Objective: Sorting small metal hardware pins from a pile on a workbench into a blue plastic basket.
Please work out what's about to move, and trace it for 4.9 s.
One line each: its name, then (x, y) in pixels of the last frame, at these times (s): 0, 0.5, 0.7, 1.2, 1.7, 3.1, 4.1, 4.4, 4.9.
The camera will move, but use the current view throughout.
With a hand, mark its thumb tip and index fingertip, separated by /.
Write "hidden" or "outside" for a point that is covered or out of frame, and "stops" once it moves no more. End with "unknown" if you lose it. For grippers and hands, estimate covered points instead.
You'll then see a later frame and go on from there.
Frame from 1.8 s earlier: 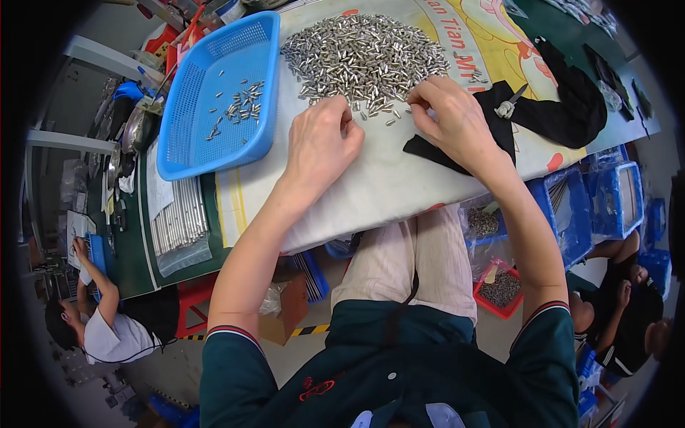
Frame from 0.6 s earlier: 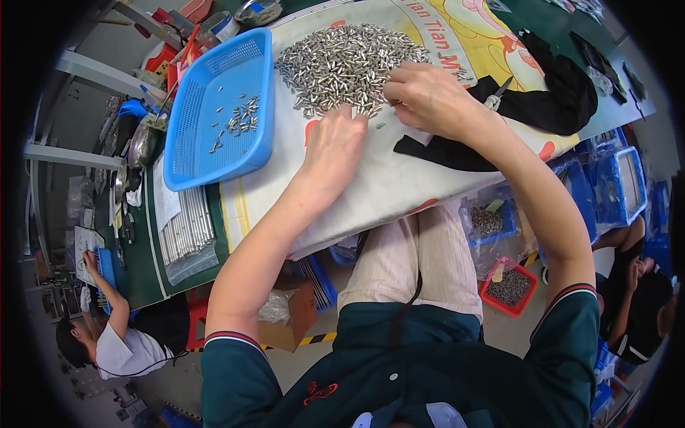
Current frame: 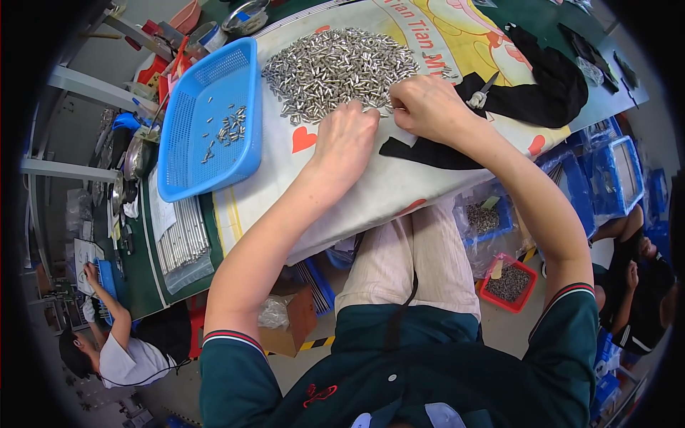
small bunch of metal pins: hidden hidden hidden (331, 90) (333, 94) (342, 105) stops
left hand: (360, 129)/(362, 125) (356, 137)/(354, 134) (356, 139)/(356, 135) (323, 97)/(325, 86) (326, 100)/(327, 90) (333, 109)/(340, 104) stops
right hand: (401, 108)/(403, 106) (388, 113)/(384, 110) (384, 116)/(381, 113) (338, 92)/(336, 85) (339, 100)/(335, 91) (342, 111)/(347, 116) (347, 113)/(347, 114) stops

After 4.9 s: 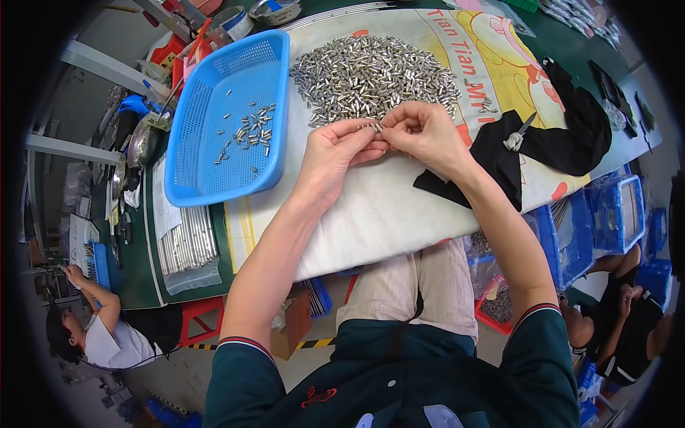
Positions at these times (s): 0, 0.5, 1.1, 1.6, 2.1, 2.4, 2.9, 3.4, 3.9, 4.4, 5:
left hand: (368, 129)/(374, 124) (367, 129)/(372, 122) (359, 122)/(369, 120) (356, 121)/(365, 119) (354, 121)/(363, 117) (356, 120)/(366, 117) (361, 126)/(371, 123) (356, 126)/(369, 130) (354, 126)/(370, 130) stops
right hand: (383, 135)/(383, 131) (377, 137)/(382, 131) (386, 123)/(380, 126) (387, 122)/(379, 123) (384, 121)/(376, 118) (387, 118)/(378, 114) (384, 124)/(382, 117) (387, 123)/(379, 124) (385, 127)/(378, 128) (380, 133)/(380, 131) (384, 129)/(382, 129)

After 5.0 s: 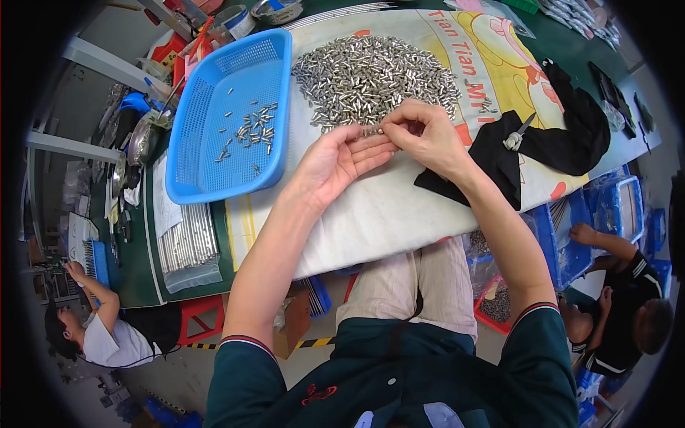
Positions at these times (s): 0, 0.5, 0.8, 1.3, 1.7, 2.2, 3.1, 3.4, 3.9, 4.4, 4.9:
right hand: (385, 128)/(384, 128) (386, 130)/(384, 125) (376, 138)/(372, 126) (442, 98)/(442, 95) (411, 115)/(411, 108) (377, 132)/(373, 123) (377, 121)/(370, 119) (378, 123)/(370, 122) (381, 121)/(372, 123) (379, 119)/(372, 122) (405, 94)/(398, 95)

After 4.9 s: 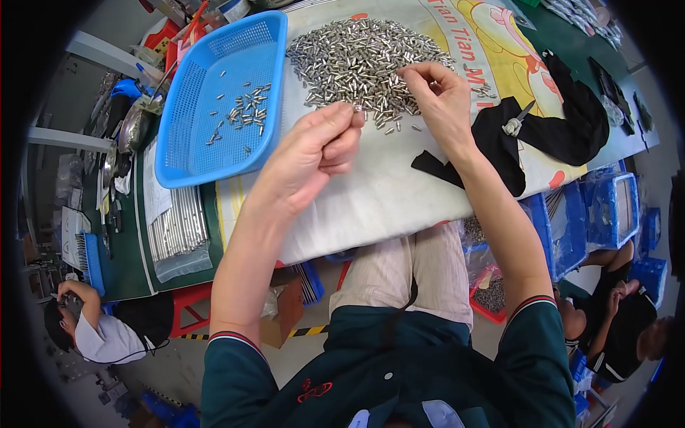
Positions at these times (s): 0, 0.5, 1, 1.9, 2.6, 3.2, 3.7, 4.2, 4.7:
left hand: (345, 103)/(360, 126) (223, 90)/(216, 75) (348, 123)/(349, 115) (361, 126)/(355, 125) (364, 101)/(361, 101) (366, 106)/(376, 97) (363, 112)/(369, 101) (371, 109)/(374, 101) (419, 83)/(423, 80)
right hand: (404, 75)/(397, 76) (399, 123)/(392, 119) (388, 126)/(383, 122) (394, 136)/(394, 132) (387, 139)/(391, 137) (390, 141)/(388, 135) (388, 142)/(386, 135) (383, 144)/(383, 135) (378, 146)/(376, 133)

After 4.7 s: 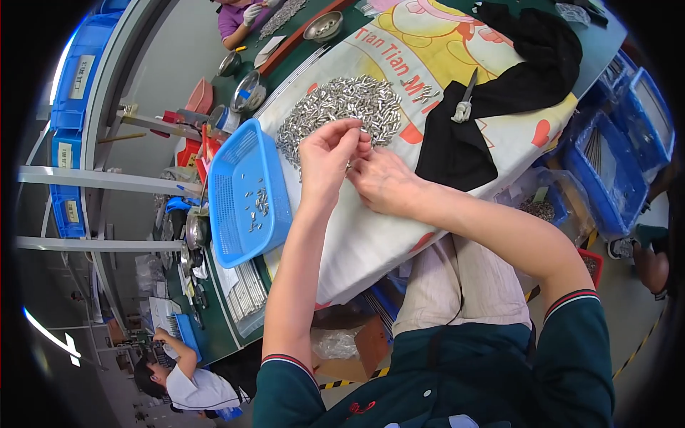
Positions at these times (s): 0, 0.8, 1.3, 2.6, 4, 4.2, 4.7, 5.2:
left hand: (354, 130)/(359, 123) (317, 192)/(318, 186) (339, 193)/(330, 190) (382, 121)/(380, 121) (337, 177)/(340, 170) (338, 181)/(339, 176) (347, 173)/(346, 168) (342, 178)/(344, 174)
right hand: (365, 189)/(359, 180) (364, 179)/(362, 177) (364, 178)/(363, 175) (366, 188)/(356, 175) (364, 178)/(363, 175) (364, 174)/(363, 170) (368, 148)/(373, 146) (365, 159)/(368, 156)

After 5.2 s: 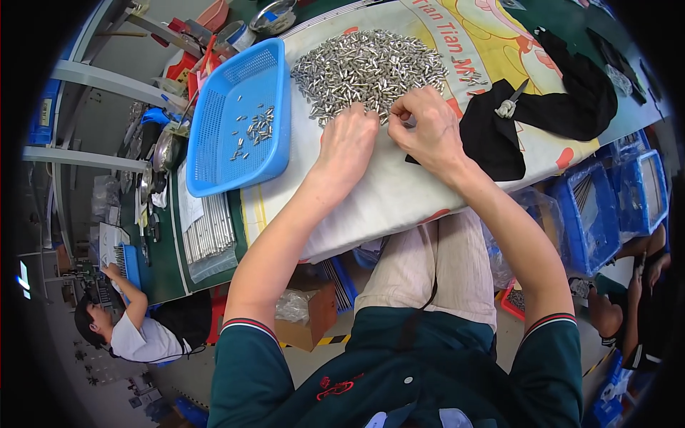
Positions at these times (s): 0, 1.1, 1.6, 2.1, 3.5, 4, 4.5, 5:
left hand: (359, 128)/(362, 125) (374, 118)/(376, 108) (376, 119)/(377, 108) (374, 121)/(375, 105) (367, 121)/(380, 119) stops

